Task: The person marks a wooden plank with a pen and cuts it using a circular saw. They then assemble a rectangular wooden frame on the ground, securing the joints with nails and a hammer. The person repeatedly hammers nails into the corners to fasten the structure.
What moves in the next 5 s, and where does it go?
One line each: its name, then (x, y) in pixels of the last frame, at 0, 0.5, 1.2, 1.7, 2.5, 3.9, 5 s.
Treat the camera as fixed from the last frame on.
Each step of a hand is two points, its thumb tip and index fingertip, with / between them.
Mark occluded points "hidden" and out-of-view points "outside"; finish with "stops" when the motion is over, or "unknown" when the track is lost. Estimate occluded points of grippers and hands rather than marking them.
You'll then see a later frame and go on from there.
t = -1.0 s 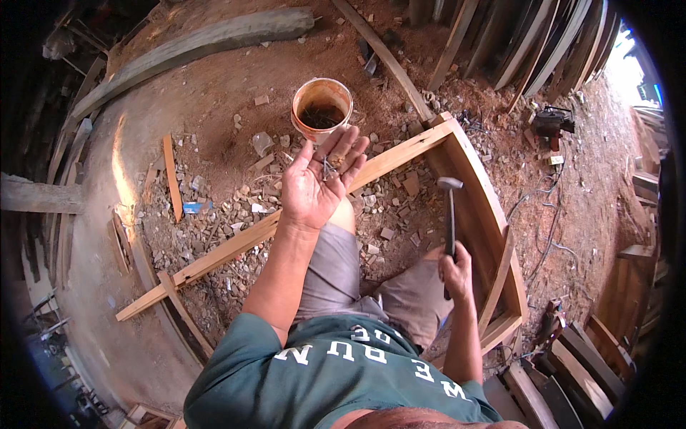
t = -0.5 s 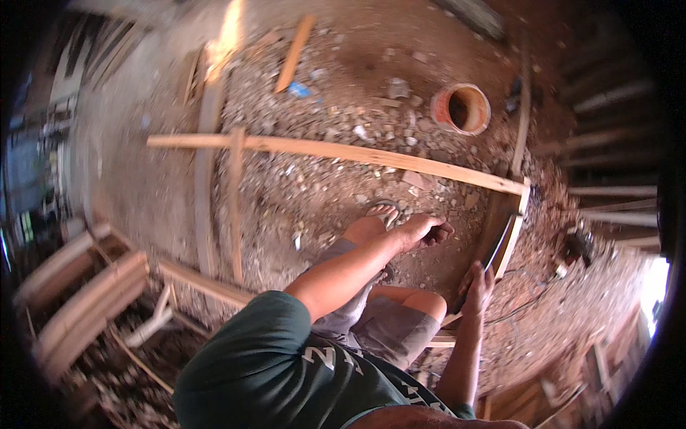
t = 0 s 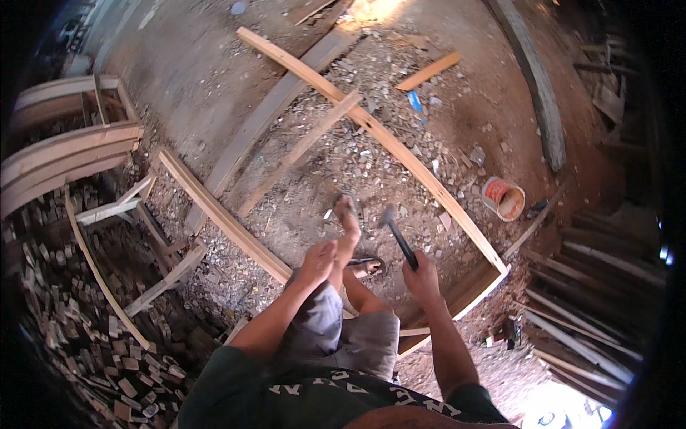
hammer with dark handle: (400, 238) (293, 154) (282, 115) (209, 101) (213, 80) (246, 35) (247, 36)
thin weathered wooden slat: (301, 151) (289, 159) (262, 137) (205, 110) (211, 103) (231, 113) (249, 114)
left hand: (334, 243)/(336, 253) (272, 232)/(275, 239) (276, 208)/(281, 217) (233, 126)/(241, 132) (171, 89)/(177, 98) (220, 116)/(220, 127) (221, 124)/(218, 134)
right hand: (405, 262)/(412, 259) (309, 155)/(304, 147) (293, 112)/(286, 107) (218, 93)/(220, 92) (223, 80)/(225, 75) (249, 40)/(257, 37) (249, 40)/(258, 38)

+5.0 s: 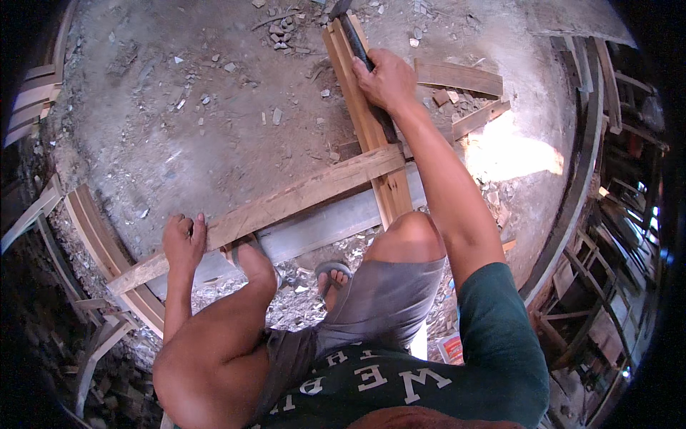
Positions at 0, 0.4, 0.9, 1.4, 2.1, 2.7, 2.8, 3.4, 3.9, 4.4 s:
hammer with dark handle: (355, 43) (356, 47) (355, 48) (355, 49) (491, 143) (474, 165) (473, 169) (473, 184) (444, 181) (429, 173)
thin weathered wooden slat: (260, 212) (261, 214) (259, 213) (257, 213) (285, 244) stops
handful of metal nails: hidden hidden hidden hidden (423, 138) (405, 193) (401, 204) (360, 141) (367, 145) (370, 154)
left hand: (200, 216)/(190, 233) (197, 216)/(188, 232) (196, 214)/(186, 229) (193, 210)/(184, 229) (425, 104)/(449, 115) (398, 163)/(405, 157) (417, 196)/(422, 186) (377, 143)/(373, 135) (379, 145)/(376, 141) (384, 149)/(379, 144)
right hand: (355, 60)/(372, 68) (355, 63)/(371, 71) (355, 64)/(370, 70) (355, 63)/(369, 68) (458, 183)/(474, 173) (445, 204)/(459, 199) (445, 207)/(456, 200) (454, 210)/(457, 210) (440, 213)/(449, 193) (432, 211)/(447, 182)

